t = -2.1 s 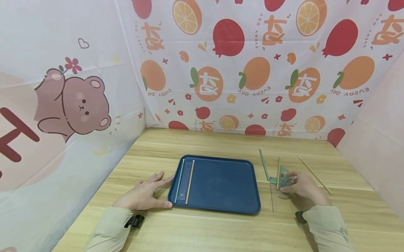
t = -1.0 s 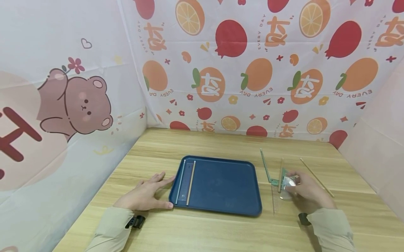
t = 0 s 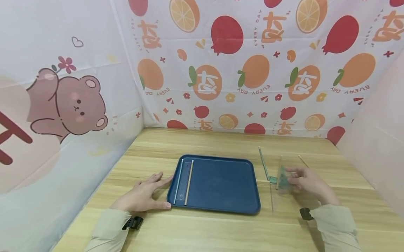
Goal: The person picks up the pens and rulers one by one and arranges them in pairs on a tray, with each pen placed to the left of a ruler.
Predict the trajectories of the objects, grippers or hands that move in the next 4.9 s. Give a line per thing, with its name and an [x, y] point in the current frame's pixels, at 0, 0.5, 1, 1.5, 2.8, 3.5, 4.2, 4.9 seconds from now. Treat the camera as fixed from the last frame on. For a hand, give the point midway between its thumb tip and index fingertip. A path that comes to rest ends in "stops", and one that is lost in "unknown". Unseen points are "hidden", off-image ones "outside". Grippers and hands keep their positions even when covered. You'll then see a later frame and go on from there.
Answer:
clear plastic protractor: [285, 183] [285, 179] [282, 176] [272, 172] [249, 171] [236, 171] [225, 173] [213, 177]
right hand: [278, 176] [278, 173] [274, 170] [265, 165] [240, 163] [227, 164] [215, 166] [203, 170]

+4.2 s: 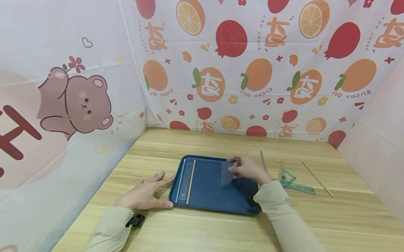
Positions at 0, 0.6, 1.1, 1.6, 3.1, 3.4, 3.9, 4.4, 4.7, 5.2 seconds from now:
clear plastic protractor: [227, 173] [215, 177] [207, 179] [202, 180] [197, 181] stops
right hand: [217, 166] [205, 170] [198, 172] [193, 174] [189, 177] [190, 177] [192, 174] [198, 171] [200, 169] [209, 161]

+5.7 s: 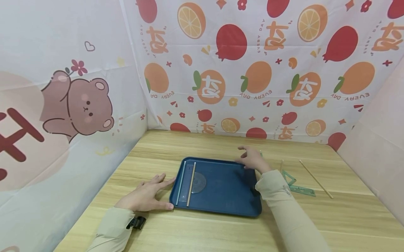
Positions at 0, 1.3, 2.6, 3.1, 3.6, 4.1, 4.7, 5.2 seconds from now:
right hand: [226, 155] [248, 153] [257, 165] [257, 166] [256, 164] [257, 167] [256, 164] [255, 163]

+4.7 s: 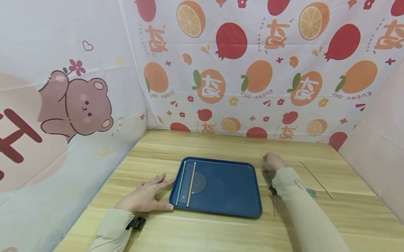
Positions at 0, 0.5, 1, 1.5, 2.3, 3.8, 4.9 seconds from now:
teal pencil: [267, 171] [266, 172] [262, 170] [255, 167] [237, 172] [216, 182] [209, 185]
right hand: [256, 164] [255, 164] [251, 160] [243, 158] [225, 161] [204, 171] [197, 174]

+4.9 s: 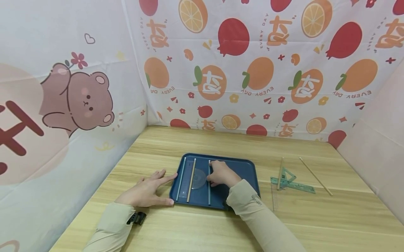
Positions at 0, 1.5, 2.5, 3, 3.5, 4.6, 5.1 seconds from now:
right hand: [197, 171] [196, 171] [214, 169] [222, 168] [233, 167] [261, 162] [271, 162]

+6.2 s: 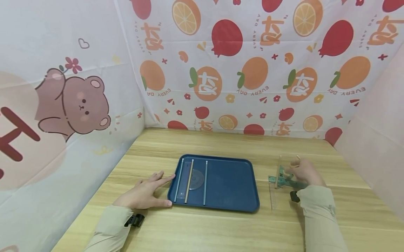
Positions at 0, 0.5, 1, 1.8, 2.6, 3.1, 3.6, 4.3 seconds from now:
green triangle ruler: [283, 175] [283, 174] [284, 175] [283, 174] [286, 174] [286, 172] [282, 166] [270, 163]
right hand: [279, 168] [278, 174] [276, 174] [276, 174] [281, 170] [282, 168] [278, 161] [264, 158]

